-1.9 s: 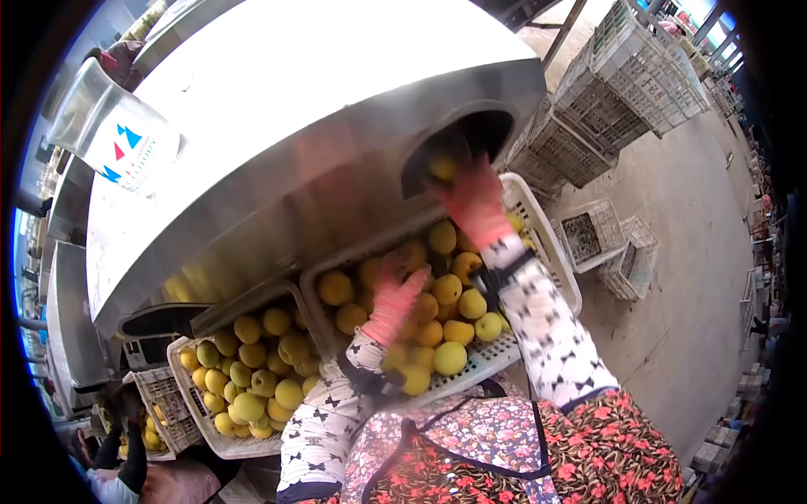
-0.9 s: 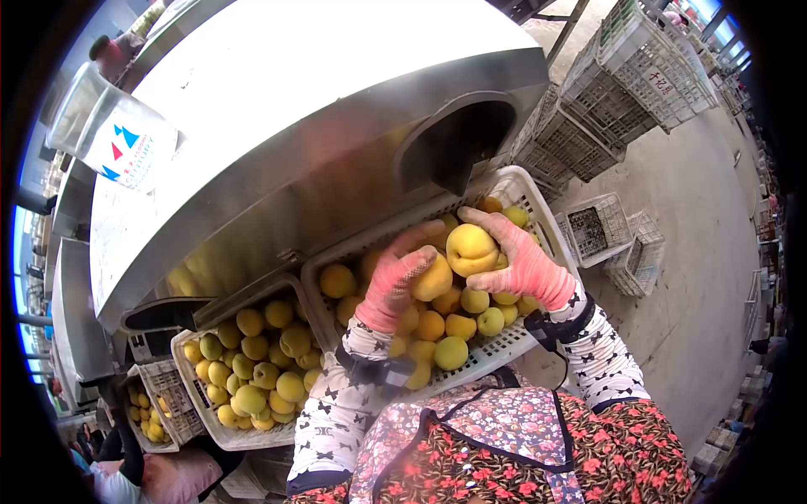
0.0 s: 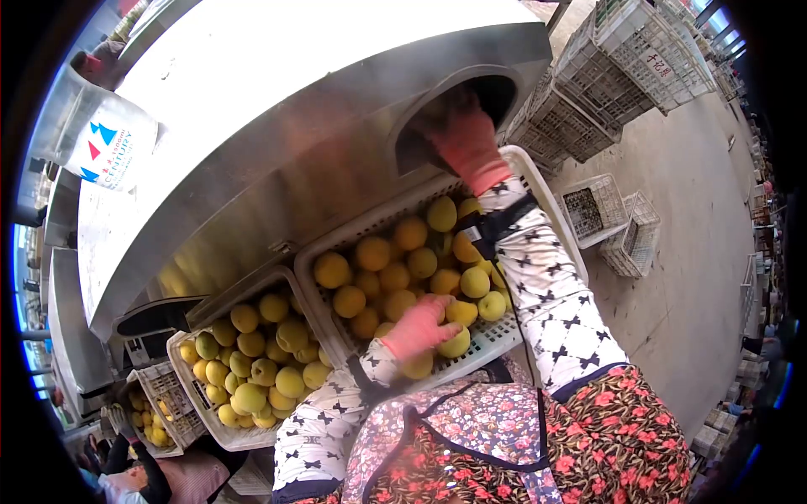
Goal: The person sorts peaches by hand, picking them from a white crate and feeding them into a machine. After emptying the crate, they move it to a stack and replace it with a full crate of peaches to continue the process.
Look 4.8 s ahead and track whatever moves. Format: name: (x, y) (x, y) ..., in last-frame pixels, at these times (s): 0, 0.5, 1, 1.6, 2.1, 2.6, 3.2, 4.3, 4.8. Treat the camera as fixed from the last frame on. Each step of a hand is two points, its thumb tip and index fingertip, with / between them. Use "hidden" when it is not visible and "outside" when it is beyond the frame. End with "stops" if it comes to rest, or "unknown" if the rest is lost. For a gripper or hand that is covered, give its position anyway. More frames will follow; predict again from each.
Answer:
golden peach: (468, 246) (464, 241) (480, 203) hidden hidden hidden hidden hidden hidden
yellow-green peach: (453, 340) (434, 303) (452, 271) (442, 149) hidden hidden hidden hidden hidden
yellow-green peach: (441, 213) (441, 213) (441, 213) (441, 213) (437, 212) (470, 249) hidden hidden hidden
yellow peach: (416, 362) (416, 362) (416, 362) (416, 362) (428, 344) (444, 292) (442, 208) hidden hidden
golden peach: (410, 232) (410, 232) (410, 232) (410, 232) (410, 232) (410, 232) hidden (406, 233) (450, 148)
left hand: (457, 330)/(450, 295) (422, 298)/(440, 291) (421, 204)/(468, 215) (431, 247)/(430, 238) (430, 364)/(437, 339) (442, 245)/(469, 244) (428, 213)/(432, 188) (363, 313)/(363, 291) (361, 278)/(365, 264)
right hand: (420, 139)/(436, 110) (461, 259)/(473, 222) (466, 238)/(491, 166) (425, 166)/(453, 123) (427, 229)/(442, 202) (464, 281)/(479, 207) (432, 244)/(451, 176) (404, 248)/(419, 225) (429, 170)/(464, 119)

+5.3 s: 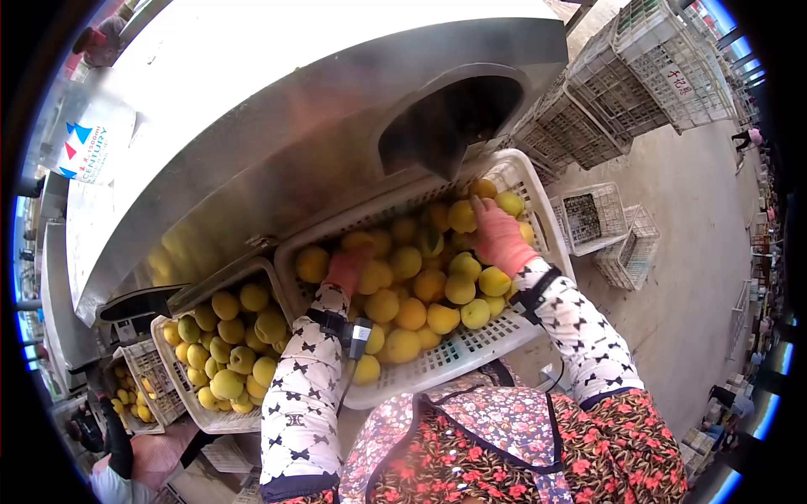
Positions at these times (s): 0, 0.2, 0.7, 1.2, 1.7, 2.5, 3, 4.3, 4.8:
yellow peach: (463, 215) (457, 217) (434, 107) hidden hidden hidden hidden hidden hidden
golden peach: (375, 276) (372, 276) (399, 297) (408, 241) (451, 175) hidden hidden hidden hidden
golden peach: (357, 244) (359, 244) (404, 244) (424, 111) hidden hidden hidden hidden hidden
yellow peach: hidden hidden hidden hidden hidden (388, 302) (387, 278) hidden hidden
golden peach: hidden hidden hidden hidden hidden hidden hidden (382, 306) (408, 238)
left hand: (369, 256)/(362, 248) (366, 249)/(361, 251) (381, 248)/(413, 249) (406, 239)/(410, 223) (407, 210)/(417, 211) (393, 324)/(394, 288) (396, 286)/(393, 268) (373, 294)/(396, 288) (423, 243)/(422, 224)
right hand: (472, 231)/(480, 204) (467, 234)/(465, 199) (408, 145)/(448, 92) (412, 149)/(443, 104) (432, 200)/(474, 154) (469, 270)/(455, 243) (417, 167)/(439, 147) (421, 295)/(407, 236) (408, 147)/(444, 99)

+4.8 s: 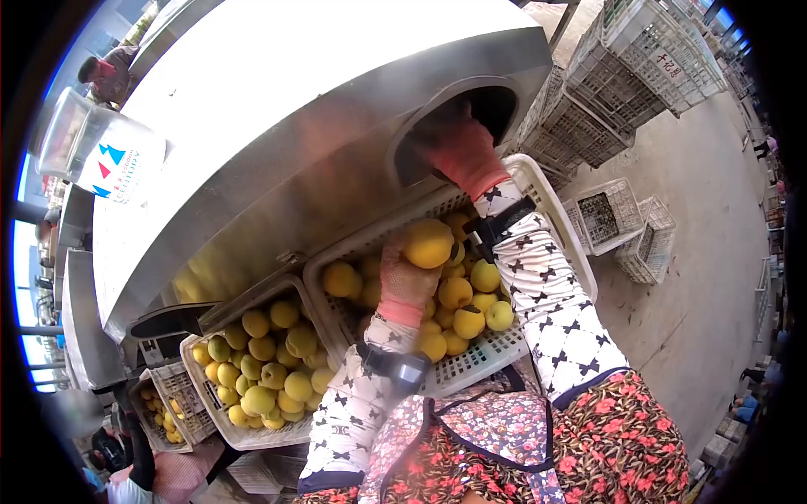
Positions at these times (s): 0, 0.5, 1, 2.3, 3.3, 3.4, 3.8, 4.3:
golden peach: (427, 243) (434, 143) hidden hidden hidden hidden hidden hidden
yellow peach: hidden hidden hidden hidden (408, 258) (433, 261) (446, 167) hidden
yellow-green peach: hidden hidden hidden hidden (386, 317) (410, 299) (424, 240) (451, 207)
left hand: (442, 246)/(440, 230) (404, 258)/(399, 243) (346, 295)/(351, 272) (401, 231)/(418, 210) (376, 309)/(391, 293) (404, 301)/(416, 263) (399, 230)/(421, 212) (438, 219)/(446, 208)
right hand: (420, 159)/(448, 113) (433, 162)/(456, 129) (410, 303)/(391, 284) (419, 236)/(455, 173) (410, 291)/(409, 241) (439, 300)/(439, 227) (452, 190)/(457, 137) (437, 226)/(464, 156)

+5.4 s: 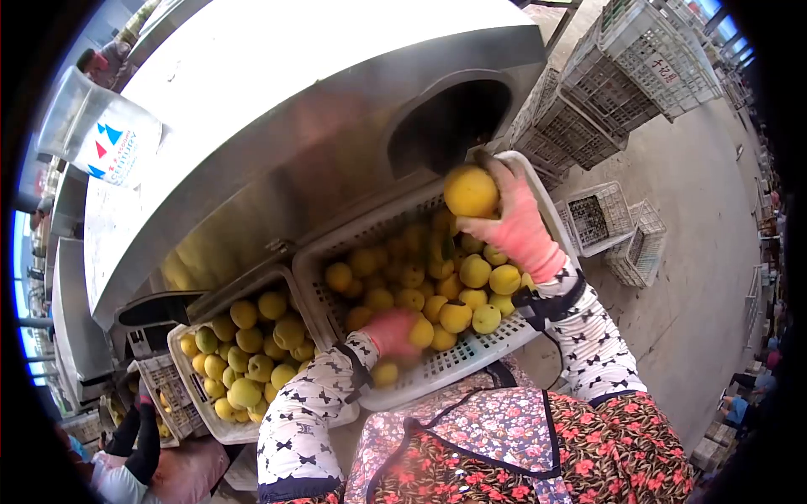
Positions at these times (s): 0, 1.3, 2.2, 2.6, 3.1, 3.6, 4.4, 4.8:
yellow peach: hidden (473, 293) (491, 199) (507, 159) hidden hidden hidden hidden
yellow peach: hidden (432, 295) (428, 198) (458, 196) (490, 170) hidden hidden hidden
golden peach: (419, 331) (432, 330) (444, 255) (474, 253) (466, 205) (453, 206) hidden hidden
yellow peach: hidden hidden hidden hidden hidden hidden (479, 266) (482, 246)
left hand: (417, 353)/(413, 322) (412, 293)/(449, 293) (376, 201)/(456, 189) (435, 217)/(475, 194) (498, 206)/(460, 156) (464, 223)/(448, 184) (427, 313)/(420, 286) (433, 283)/(440, 277)
right hand: (462, 223)/(478, 158) (472, 311)/(464, 276) (487, 236)/(494, 163) (494, 176)/(521, 132) (471, 196)/(502, 138) (448, 242)/(459, 164) (487, 270)/(479, 253) (486, 275)/(474, 227)

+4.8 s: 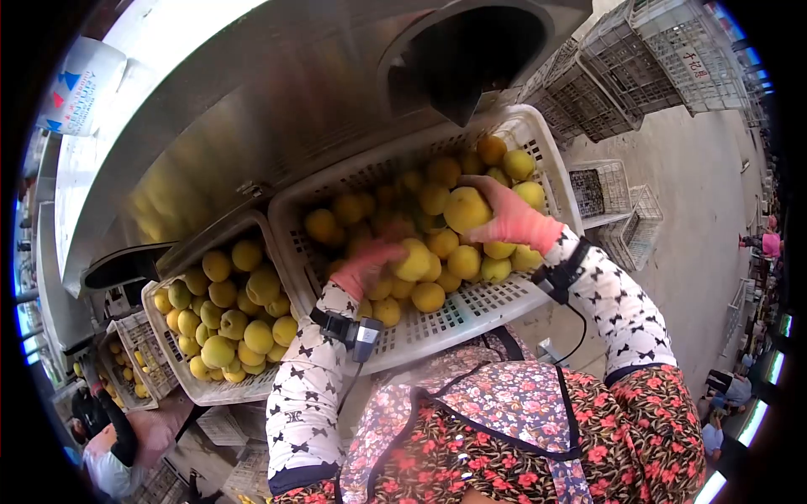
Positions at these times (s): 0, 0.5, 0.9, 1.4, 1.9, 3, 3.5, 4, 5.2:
yellow peach: (467, 210) (487, 127) (454, 44) hidden hidden hidden hidden hidden hidden
yellow peach: (410, 258) (430, 176) (405, 171) (463, 89) hidden hidden hidden hidden hidden
yellow peach: hidden hidden hidden hidden (486, 212) (468, 96) hidden hidden hidden
golden peach: hidden hidden hidden hidden hidden (403, 189) (417, 165) hidden hidden
left hand: (409, 246)/(418, 238) (440, 176)/(434, 143) (424, 182)/(419, 162) (451, 245)/(444, 229) (430, 303)/(441, 290) (379, 168)/(403, 158) (387, 165)/(406, 143) (464, 272)/(462, 245) (429, 192)/(413, 130)
right hand: (468, 244)/(460, 188) (469, 166)/(514, 85) (429, 92)/(475, 38) (443, 105)/(489, 67) (484, 207)/(486, 184) (449, 122)/(494, 68) (403, 197)/(443, 117) (484, 159)/(502, 122) (465, 124)/(502, 51)

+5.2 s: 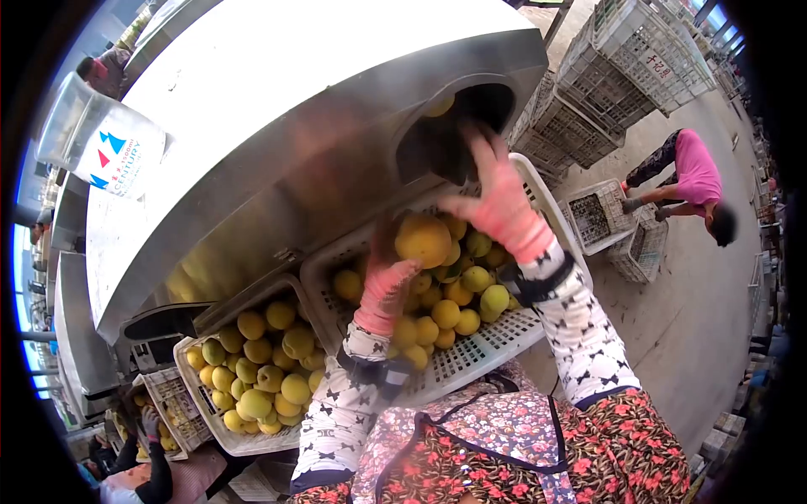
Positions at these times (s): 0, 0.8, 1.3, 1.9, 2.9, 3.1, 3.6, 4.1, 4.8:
yellow peach: hidden hidden (499, 246) (464, 226) hidden hidden hidden hidden hidden
yellow peach: hidden hidden hidden hidden hidden (482, 235) (459, 239) (427, 167) hidden
yellow peach: hidden hidden hidden hidden hidden hidden (451, 289) (461, 286) (435, 298)
left hand: (415, 261)/(400, 209) (421, 242)/(418, 228) (440, 275)/(437, 258) (430, 245)/(456, 240) (425, 272)/(418, 262) (441, 289)/(433, 273) (451, 305)/(449, 277) (462, 304)/(459, 277) (410, 266)/(436, 264)
right hand: (438, 200)/(458, 131) (413, 157)/(447, 120) (507, 260)/(498, 238) (451, 255)/(478, 187) (454, 166)/(469, 135) (488, 244)/(481, 217) (456, 258)/(457, 221) (413, 180)/(424, 143) (471, 255)/(475, 228)

